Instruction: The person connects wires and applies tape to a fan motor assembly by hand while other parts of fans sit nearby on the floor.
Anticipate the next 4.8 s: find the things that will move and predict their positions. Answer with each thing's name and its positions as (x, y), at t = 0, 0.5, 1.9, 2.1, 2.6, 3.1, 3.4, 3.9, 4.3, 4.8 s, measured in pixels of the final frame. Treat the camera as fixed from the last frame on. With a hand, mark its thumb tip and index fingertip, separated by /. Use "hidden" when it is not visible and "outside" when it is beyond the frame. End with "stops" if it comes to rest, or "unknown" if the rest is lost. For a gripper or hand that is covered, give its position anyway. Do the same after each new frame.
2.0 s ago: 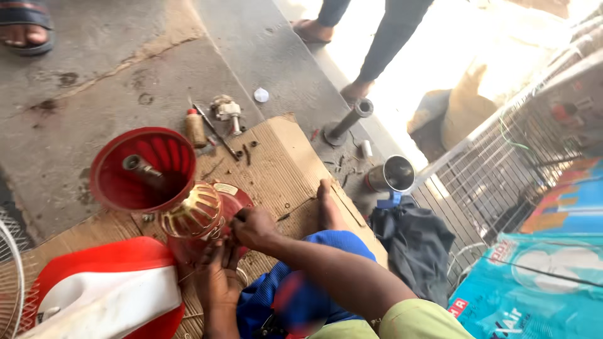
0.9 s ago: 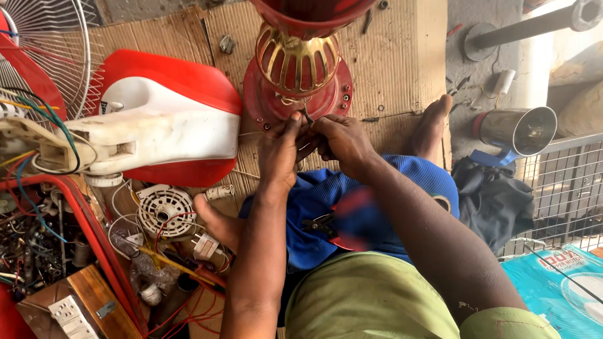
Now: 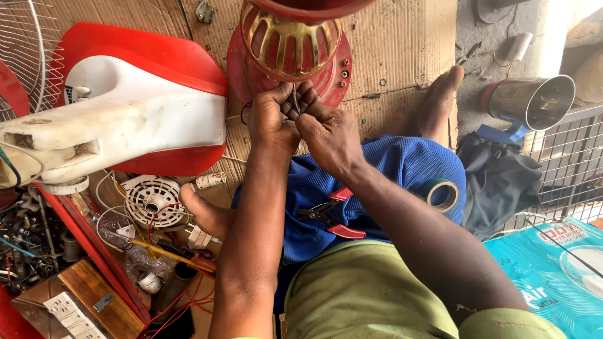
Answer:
red and gold ceiling fan motor assembly: (290, 55) (289, 55) (300, 37) stops
strip of black insulation tape: (297, 104) (307, 123) (475, 67) (463, 70) (453, 74) (445, 79) (412, 93) stops
short dark grey wire piece: (245, 111) (245, 113) (246, 121) (253, 124) (255, 129) (257, 127) (262, 127) (273, 123) (274, 121) (285, 124)
left hand: (286, 80)/(296, 77) (291, 87)/(302, 82) (274, 86)/(270, 82) (284, 89)/(276, 81) (291, 88)/(282, 79) (292, 87)/(283, 78) (296, 86)/(290, 79) (300, 82)/(292, 73) stops
right hand: (306, 119)/(303, 128) (321, 146)/(324, 157) (489, 131)/(476, 124) (484, 131)/(477, 122) (474, 125)/(472, 114) (464, 120)/(463, 111) (457, 119)/(458, 109) (448, 111)/(450, 102) stops

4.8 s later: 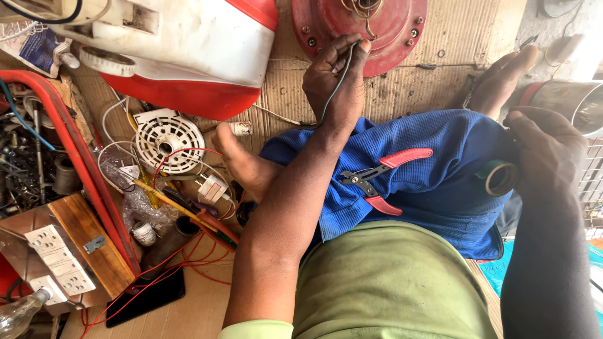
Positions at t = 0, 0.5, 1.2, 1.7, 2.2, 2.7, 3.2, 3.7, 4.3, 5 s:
red and gold ceiling fan motor assembly: (360, 24) (360, 24) (360, 24) (360, 24) (360, 24) (360, 24) (360, 24) (363, 25) (341, 34) (356, 36)
short dark grey wire piece: (334, 91) (324, 81) (320, 80) (323, 92) (306, 124) (246, 24) (264, 1) outside stops
left hand: (365, 46)/(359, 36) (352, 36)/(348, 31) (351, 40)/(348, 34) (367, 54)/(362, 48) (337, 58)/(330, 62) (312, 35)/(308, 39) (289, 30)/(294, 37) (318, 23)/(317, 31) (318, 38)/(321, 62) (362, 35)/(349, 54)
right hand: (517, 116)/(517, 109) (516, 115)/(515, 108) (460, 48)/(447, 53) (385, 10)/(372, 22) (377, 18)/(371, 23) (377, 42)/(373, 38) (413, 49)/(421, 48) (405, 57)/(385, 63) (398, 58)/(394, 76) (423, 55)/(409, 65)

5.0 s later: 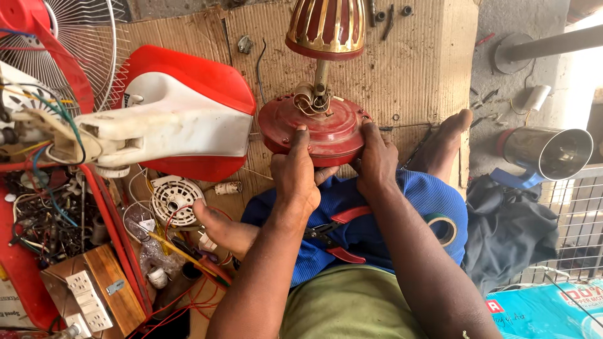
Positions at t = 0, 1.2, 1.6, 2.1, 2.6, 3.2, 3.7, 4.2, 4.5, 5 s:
right hand: (369, 123)/(362, 128) (351, 110)/(353, 109) (351, 112)/(352, 111) (356, 131)/(362, 121) (407, 148)/(413, 143) (434, 144)/(437, 143) (438, 143)/(440, 145) stops

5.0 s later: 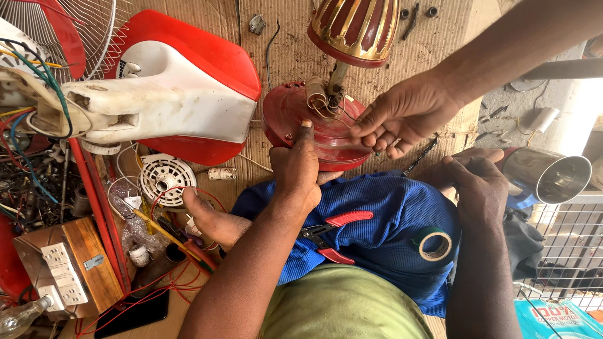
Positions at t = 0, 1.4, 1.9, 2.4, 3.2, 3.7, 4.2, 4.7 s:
red and gold ceiling fan motor assembly: (331, 98) (337, 89) (336, 90) (337, 90) (336, 90) (336, 96) (332, 96) (332, 86)
left hand: (308, 120)/(306, 127) (309, 115)/(318, 124) (307, 119)/(313, 123) (308, 118)/(318, 124) (308, 119)/(317, 127) (317, 125)/(324, 133) (306, 119)/(302, 124) (311, 104)/(296, 117)
right hand: (451, 159)/(454, 166) (353, 157)/(361, 138) (356, 133)/(354, 112) (350, 126)/(343, 101) (353, 131)/(341, 90) (342, 138)/(322, 100) (346, 133)/(340, 113) (360, 110)/(369, 85)

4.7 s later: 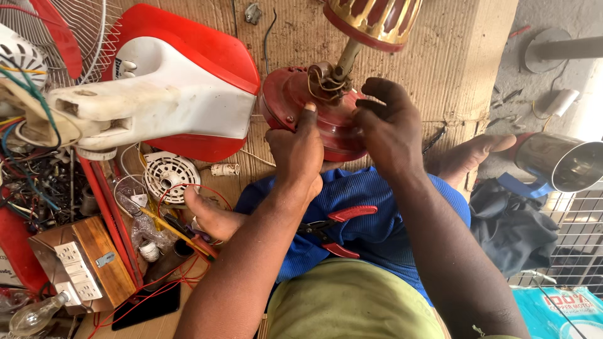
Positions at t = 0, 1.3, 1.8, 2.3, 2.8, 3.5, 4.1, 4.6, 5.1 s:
red and gold ceiling fan motor assembly: (332, 85) (327, 94) (293, 98) (359, 100) (363, 104) (365, 98) (357, 120) (348, 115) (340, 126)
left hand: (310, 104)/(296, 117) (308, 117)/(298, 129) (274, 122)/(260, 117) (335, 119)/(312, 119) (336, 129)/(308, 147) (335, 121)/(307, 147) (331, 149)/(319, 145) (322, 147)/(315, 144) (320, 151)/(307, 150)
right hand: (361, 110)/(370, 83) (337, 101)/(341, 85) (303, 109)/(308, 99) (372, 120)/(379, 101) (383, 126)/(383, 116) (385, 112)/(378, 101) (372, 119)/(369, 114) (356, 108)/(357, 107) (359, 124)/(354, 111)

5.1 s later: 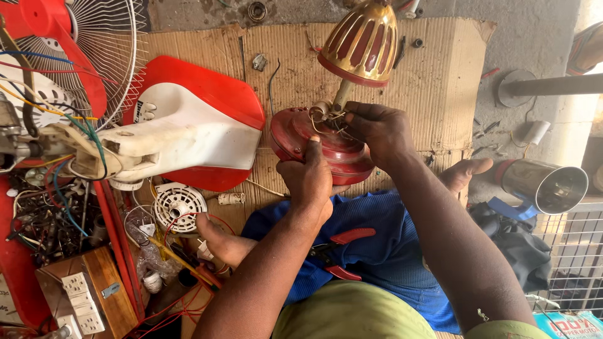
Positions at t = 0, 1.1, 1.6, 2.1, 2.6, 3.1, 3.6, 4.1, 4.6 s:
left hand: (317, 137)/(305, 141) (320, 133)/(304, 141) (319, 133)/(308, 137) (318, 128)/(308, 131) (317, 123)/(308, 132) stops
right hand: (350, 117)/(346, 107) (349, 129)/(353, 117) (348, 135)/(349, 134) (351, 135)/(358, 119) (435, 138)/(449, 121) (429, 135)/(436, 121) (421, 126)/(415, 129) (418, 130)/(413, 128) (415, 131)/(411, 126)

